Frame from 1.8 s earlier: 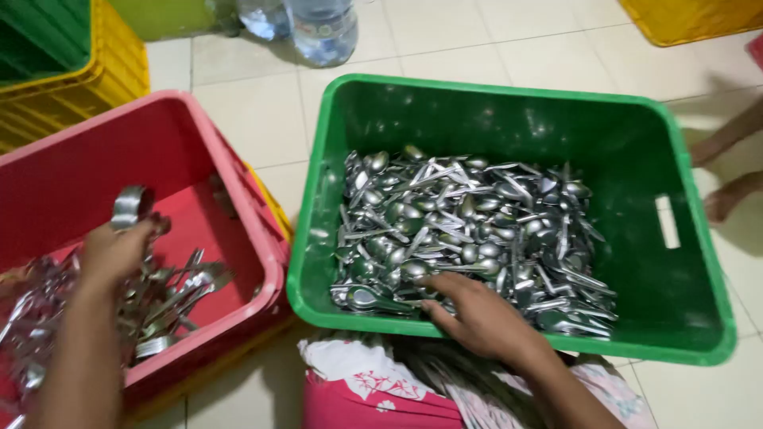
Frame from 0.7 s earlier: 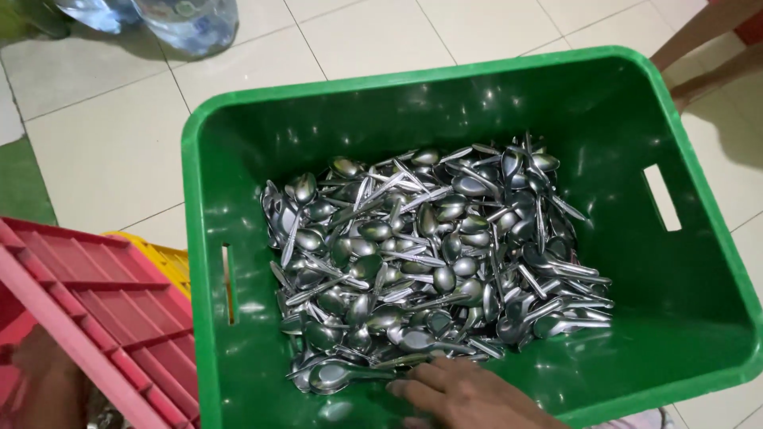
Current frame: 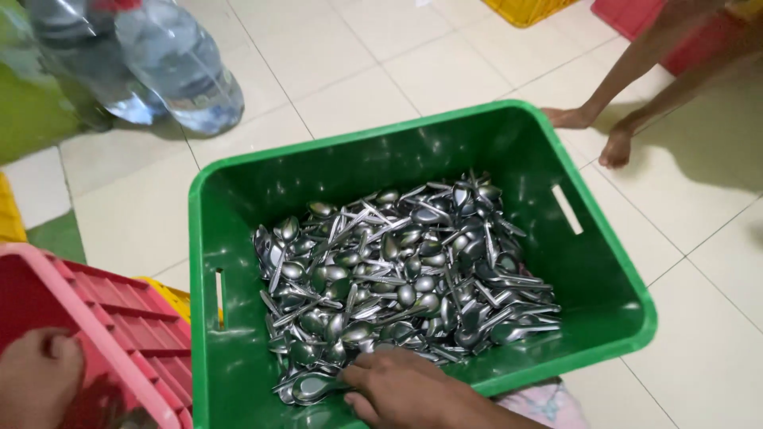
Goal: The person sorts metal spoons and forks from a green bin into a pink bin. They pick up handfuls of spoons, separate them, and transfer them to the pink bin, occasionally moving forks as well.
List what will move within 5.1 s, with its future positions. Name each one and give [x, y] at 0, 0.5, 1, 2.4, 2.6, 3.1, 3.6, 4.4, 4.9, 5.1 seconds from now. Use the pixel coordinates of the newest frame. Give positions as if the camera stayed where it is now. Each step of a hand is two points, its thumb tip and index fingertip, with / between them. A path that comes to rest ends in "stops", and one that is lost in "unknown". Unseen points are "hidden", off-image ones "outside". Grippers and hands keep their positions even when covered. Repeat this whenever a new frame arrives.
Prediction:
bunch of metal spoons: hidden hidden hidden hidden hidden hidden [490, 262] [386, 233] [377, 222] [379, 223]
left hand: [61, 345]/[59, 343] [231, 295]/[233, 278] [340, 294]/[332, 290] [340, 289]/[337, 284] [342, 282]/[338, 282] [343, 284]/[339, 289] [341, 285]/[337, 291] [388, 231]/[401, 244] [376, 233]/[373, 224] [360, 222]/[367, 219]
right hand: [355, 402]/[348, 383] [370, 419]/[360, 383] [366, 381]/[355, 367] [486, 254]/[474, 247] [475, 251]/[460, 245] [461, 237]/[460, 221] [495, 280]/[489, 258] [380, 242]/[379, 240] [370, 226]/[380, 231] [377, 217]/[378, 230]

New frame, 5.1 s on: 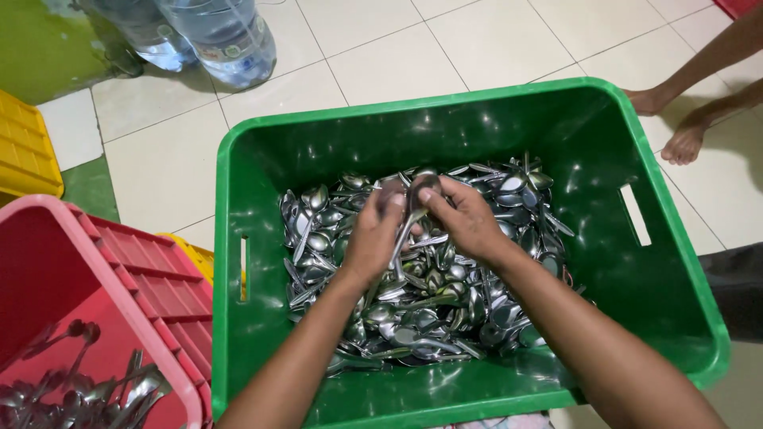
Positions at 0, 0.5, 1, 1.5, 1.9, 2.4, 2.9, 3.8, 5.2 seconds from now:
bunch of metal spoons: [420, 203] [448, 225] [440, 201] [452, 233] [457, 220] [499, 253] [509, 249] [574, 236] [549, 264]
metal soup spoon: [391, 203] [398, 214] [404, 229] [413, 233] hidden hidden hidden hidden hidden
left hand: [398, 198]/[404, 195] [404, 205]/[411, 215] [396, 203]/[409, 223] [402, 209]/[409, 230] [419, 218]/[419, 213] [405, 241]/[400, 230] [401, 246]/[395, 245] [400, 256]/[387, 249] [398, 256]/[386, 253]
right hand: [420, 196]/[418, 210] [440, 193]/[427, 182] [449, 166]/[449, 172] [429, 203]/[422, 191] [462, 180]/[464, 171] [496, 254]/[482, 233] [506, 246]/[502, 237] [556, 224]/[547, 218] [534, 256]/[532, 245]

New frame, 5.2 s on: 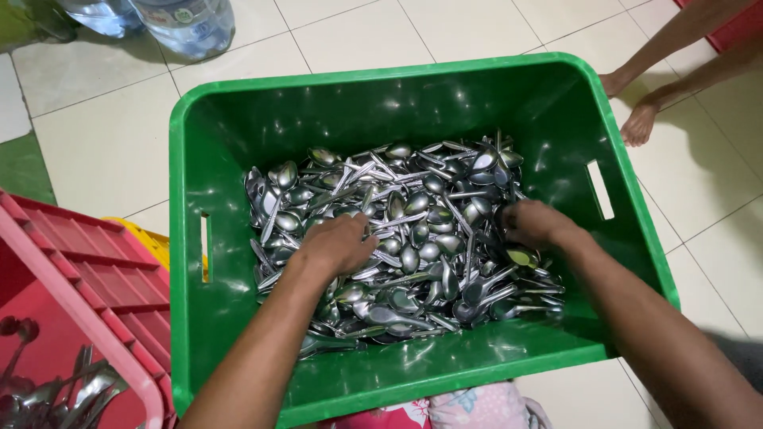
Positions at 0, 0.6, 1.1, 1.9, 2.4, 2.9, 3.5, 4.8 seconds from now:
bunch of metal spoons: [520, 244] [529, 210] [528, 208] [528, 223] [481, 292] [478, 251] [505, 255] [513, 227]
right hand: [506, 236]/[504, 226] [508, 197]/[506, 186] [515, 189]/[505, 176] [506, 209]/[498, 200] [483, 293]/[469, 300] [472, 257]/[465, 243] [494, 272]/[518, 261] [513, 221]/[501, 215]

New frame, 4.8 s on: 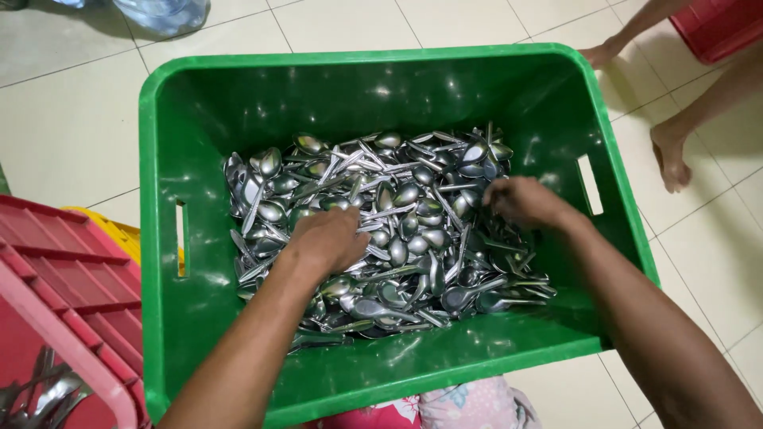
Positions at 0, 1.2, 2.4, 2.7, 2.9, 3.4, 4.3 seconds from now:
bunch of metal spoons: [501, 217] [424, 199] [451, 168] [423, 197] [419, 205] [491, 175] [507, 225]
metal soup spoon: hidden [367, 172] [376, 186] [380, 195] hidden hidden hidden
left hand: [364, 234]/[350, 226] [366, 165]/[383, 191] [370, 169]/[373, 211] [387, 175]/[388, 209] [422, 211]/[402, 220] [367, 204]/[340, 221] [356, 226]/[339, 226]
right hand: [501, 211]/[489, 205] [413, 169]/[404, 141] [453, 133]/[459, 124] [396, 166]/[396, 150] [389, 185]/[396, 183] [498, 130]/[499, 117] [497, 226]/[510, 213]

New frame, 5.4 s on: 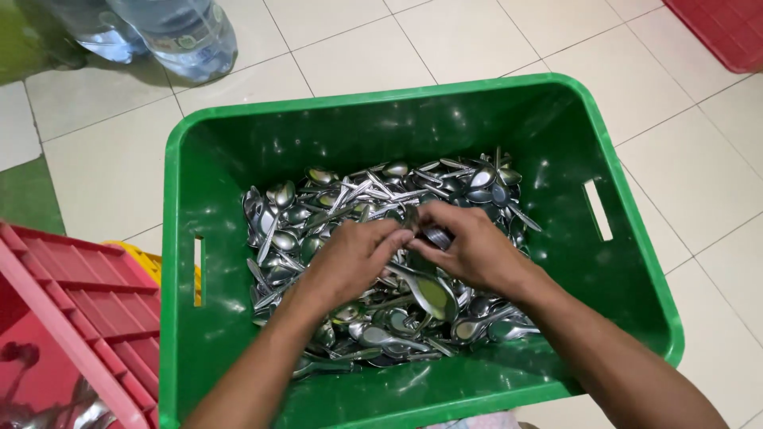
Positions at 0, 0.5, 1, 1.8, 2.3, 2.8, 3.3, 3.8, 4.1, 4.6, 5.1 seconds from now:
bunch of metal spoons: [434, 238] [442, 250] [470, 238] [471, 232] [470, 257] [479, 299] [453, 315] [450, 291] [456, 282] [474, 263] [485, 255]
metal soup spoon: [423, 286] [407, 288] [404, 292] [441, 200] hidden hidden hidden hidden hidden hidden hidden
left hand: [401, 237]/[404, 248] [394, 248]/[395, 240] [383, 220]/[388, 238] [414, 235]/[425, 223] [376, 239]/[366, 244] [374, 264]/[361, 256] [336, 244]/[327, 244] [321, 243]/[311, 241] [325, 245]/[313, 238] [335, 250]/[326, 249] [392, 321]/[389, 315]
right hand: [416, 246]/[415, 229] [432, 256]/[418, 225] [442, 228]/[431, 210] [469, 185]/[468, 161] [467, 252]/[444, 244] [468, 292]/[447, 298] [447, 323]/[409, 306] [452, 302]/[430, 276] [459, 295]/[440, 276] [464, 277]/[454, 250] [460, 244]/[455, 208]

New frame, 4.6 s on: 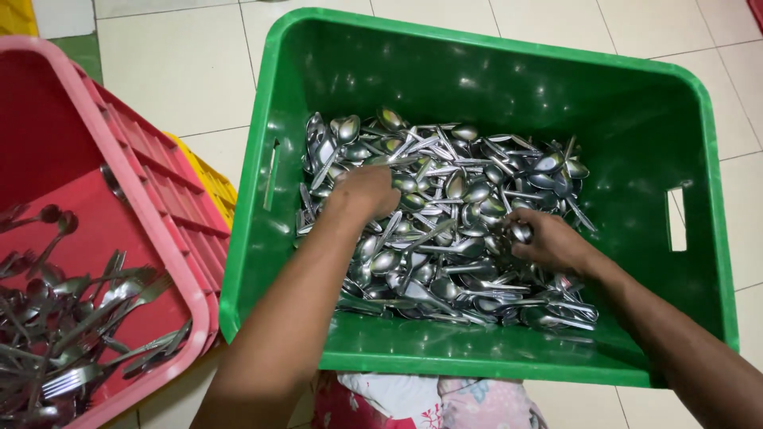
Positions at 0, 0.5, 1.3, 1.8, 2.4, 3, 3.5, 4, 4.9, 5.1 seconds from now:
bunch of metal spoons: [523, 241] [553, 231] [504, 249] [547, 228] [552, 202] [576, 183] [586, 194] [599, 188] [600, 202] [596, 198]
metal soup spoon: hidden hidden hidden hidden hidden hidden hidden hidden [478, 207] [506, 178]
left hand: [391, 195]/[377, 194] [422, 280]/[419, 274] [502, 222]/[506, 221] [448, 252]/[452, 231] [543, 205]/[531, 194] [377, 264]/[364, 263] [488, 226]/[464, 262] [511, 219]/[495, 244] [457, 227]/[446, 229] [481, 208]/[470, 210]
right hand: [511, 252]/[505, 224] [531, 214]/[529, 179] [490, 261]/[492, 232] [536, 209]/[524, 187] [562, 169]/[548, 147] [579, 175]/[575, 135] [597, 171]/[605, 139] [616, 159]/[620, 139] [606, 164]/[608, 142] [576, 166]/[588, 151]

